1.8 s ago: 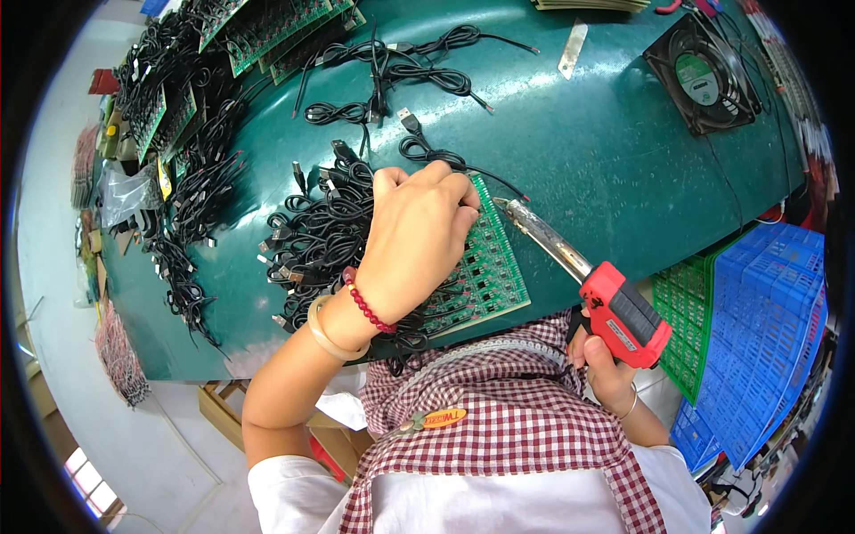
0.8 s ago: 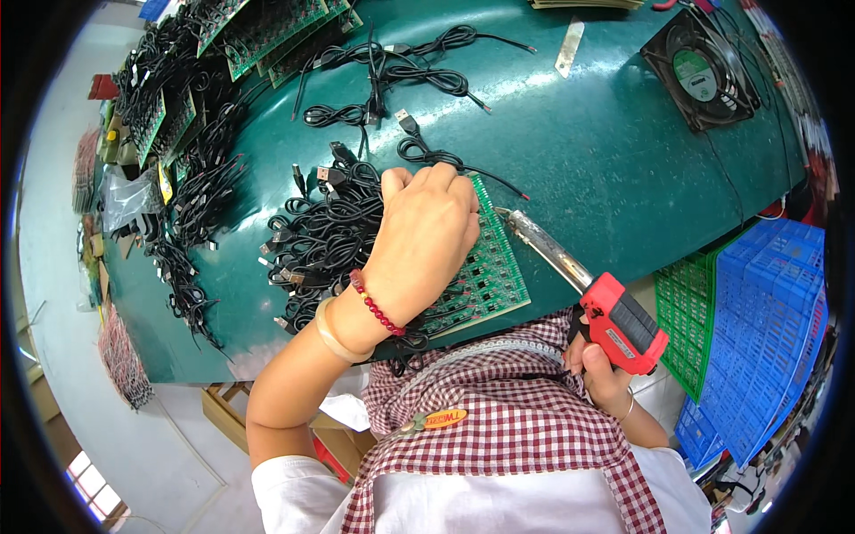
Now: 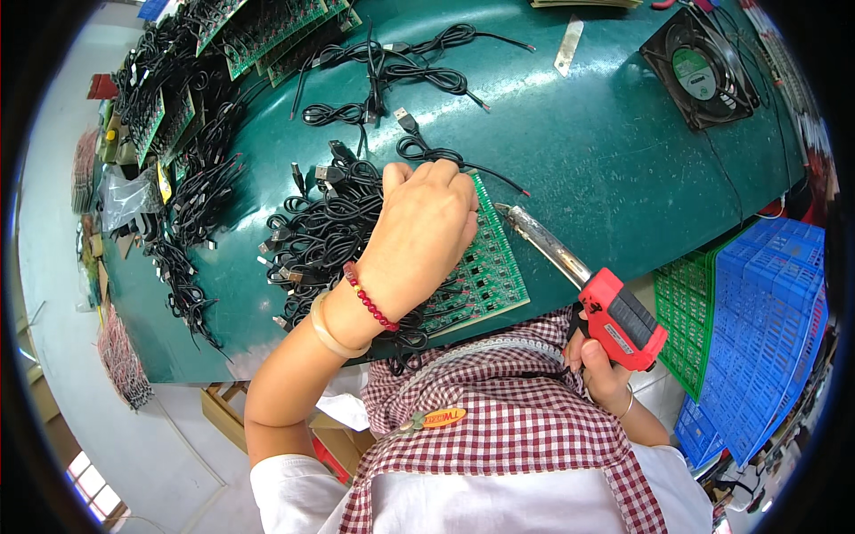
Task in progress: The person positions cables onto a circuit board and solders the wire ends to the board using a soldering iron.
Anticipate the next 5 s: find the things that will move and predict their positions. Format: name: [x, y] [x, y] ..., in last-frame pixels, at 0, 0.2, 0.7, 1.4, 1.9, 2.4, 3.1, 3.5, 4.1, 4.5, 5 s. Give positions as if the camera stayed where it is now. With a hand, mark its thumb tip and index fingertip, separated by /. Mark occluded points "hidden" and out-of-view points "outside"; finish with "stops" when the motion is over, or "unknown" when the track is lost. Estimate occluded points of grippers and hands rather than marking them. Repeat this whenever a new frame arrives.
red soldering gun: [604, 296] [609, 294] [685, 270] [677, 271] [624, 294] [593, 296] [600, 296] [606, 303] [590, 308] [597, 309] [673, 276]
coiled black USB cable: [415, 148] [415, 148] [415, 149] [360, 178] [382, 190] [383, 189] [384, 189] [379, 185] [383, 183] [381, 182] hidden
coiled black USB cable: [437, 77] [437, 77] [437, 77] [437, 77] [437, 77] [437, 77] [437, 77] [437, 77] [437, 77] [437, 77] [433, 95]
left hand: [464, 212]/[464, 208] [465, 212]/[464, 208] [507, 199]/[517, 184] [449, 231]/[461, 208] [462, 227]/[459, 219] unknown
right hand: [583, 346]/[582, 308] [589, 344]/[588, 305] [661, 314]/[652, 280] [648, 318]/[642, 278] [602, 345]/[599, 307] [575, 346]/[570, 327] [578, 349]/[574, 326] [583, 353]/[579, 340] [575, 353]/[570, 358] [576, 360]/[577, 326] [647, 324]/[639, 292]

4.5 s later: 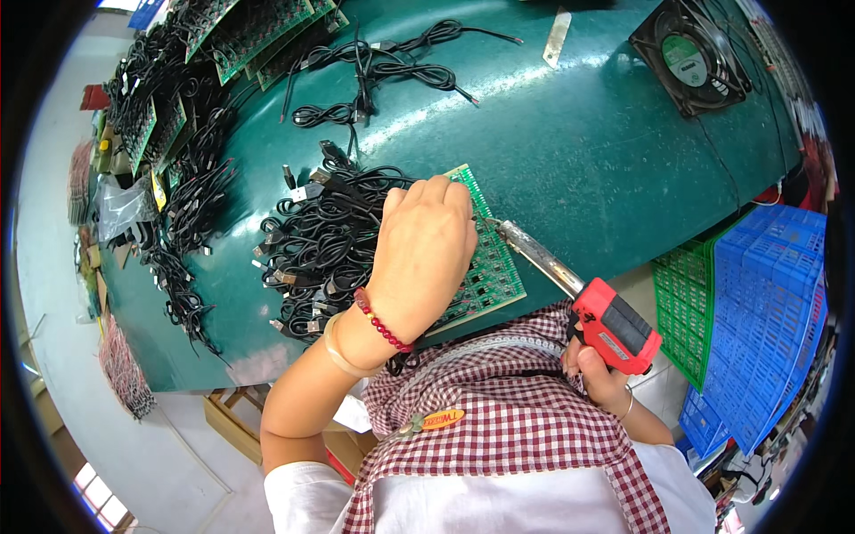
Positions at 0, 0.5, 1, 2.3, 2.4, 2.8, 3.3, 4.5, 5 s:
red soldering gun: [596, 303] [672, 266] [670, 267] [615, 294] [608, 300] [600, 304] [621, 297] [604, 302] [608, 304]
coiled black USB cable: [425, 73] [420, 90] [414, 117] [374, 271] [375, 272] [382, 274] [377, 274] [381, 275] [371, 274]
left hand: [460, 220]/[459, 215] [454, 92]/[457, 84] [426, 117]/[445, 99] [458, 236]/[461, 228] [461, 236]/[463, 229] [459, 237]/[461, 231] [461, 242]/[468, 226] [460, 234]/[457, 234] [464, 235]/[457, 236]
right hand: [577, 355]/[576, 321] [647, 316]/[638, 284] [645, 315]/[637, 282] [595, 346]/[591, 321] [589, 350]/[583, 335] [581, 354]/[578, 352] [597, 345]/[589, 330] [583, 354]/[581, 337] [586, 356]/[586, 320]

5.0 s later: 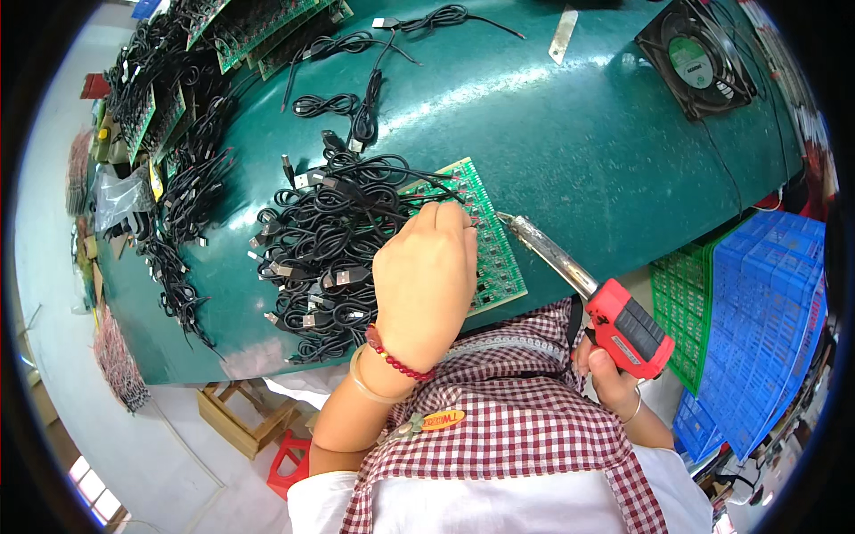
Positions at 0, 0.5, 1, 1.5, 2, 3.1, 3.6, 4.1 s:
red soldering gun: [609, 304] [598, 312] [591, 315] [590, 316] [606, 315] [669, 287] [825, 300] [820, 335]
coiled black USB cable: [366, 116] [366, 116] [366, 116] [366, 116] [366, 116] [384, 76] [334, 124] [478, 235]
right hand: [587, 357]/[587, 320] [579, 364]/[579, 332] [569, 365]/[566, 358] [571, 364]/[566, 352] [582, 364]/[579, 328] [643, 332]/[639, 295] [805, 309]/[804, 274] unknown

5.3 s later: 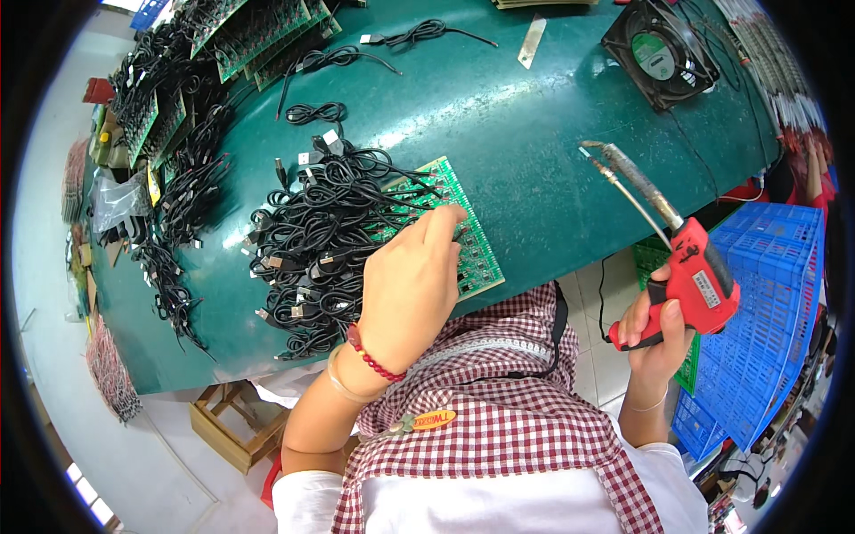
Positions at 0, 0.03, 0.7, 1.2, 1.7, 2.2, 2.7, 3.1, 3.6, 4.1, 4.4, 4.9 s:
red soldering gun: [689, 251] [685, 250] [589, 291] [583, 297] [595, 298] [595, 298] [581, 314] [584, 323] [627, 289] [662, 276] [666, 280] [653, 264]
coiled black USB cable: [423, 31] [423, 31] [423, 31] [423, 31] [423, 31] [423, 31] [423, 31] [423, 31] [423, 31] [427, 34] [428, 45] [416, 195]
left hand: [453, 243]/[459, 228] [451, 244]/[456, 230] [446, 243]/[445, 239] [448, 246]/[445, 243] [445, 247]/[444, 244] [449, 240]/[444, 241] [446, 242]/[443, 237] [450, 240]/[447, 234] [455, 251]/[456, 242] [474, 49]/[467, 43] [487, 49]/[488, 41] [406, 212]/[428, 182]
right hand: [677, 297]/[659, 269] [671, 301]/[653, 273] [578, 348]/[573, 321] [573, 351]/[567, 334] [580, 352]/[571, 340] [581, 356]/[576, 321] [564, 364]/[559, 359] [560, 369]/[555, 363] [605, 337]/[599, 301] [633, 324]/[630, 286] [641, 326]/[637, 288] [631, 314]/[619, 278]

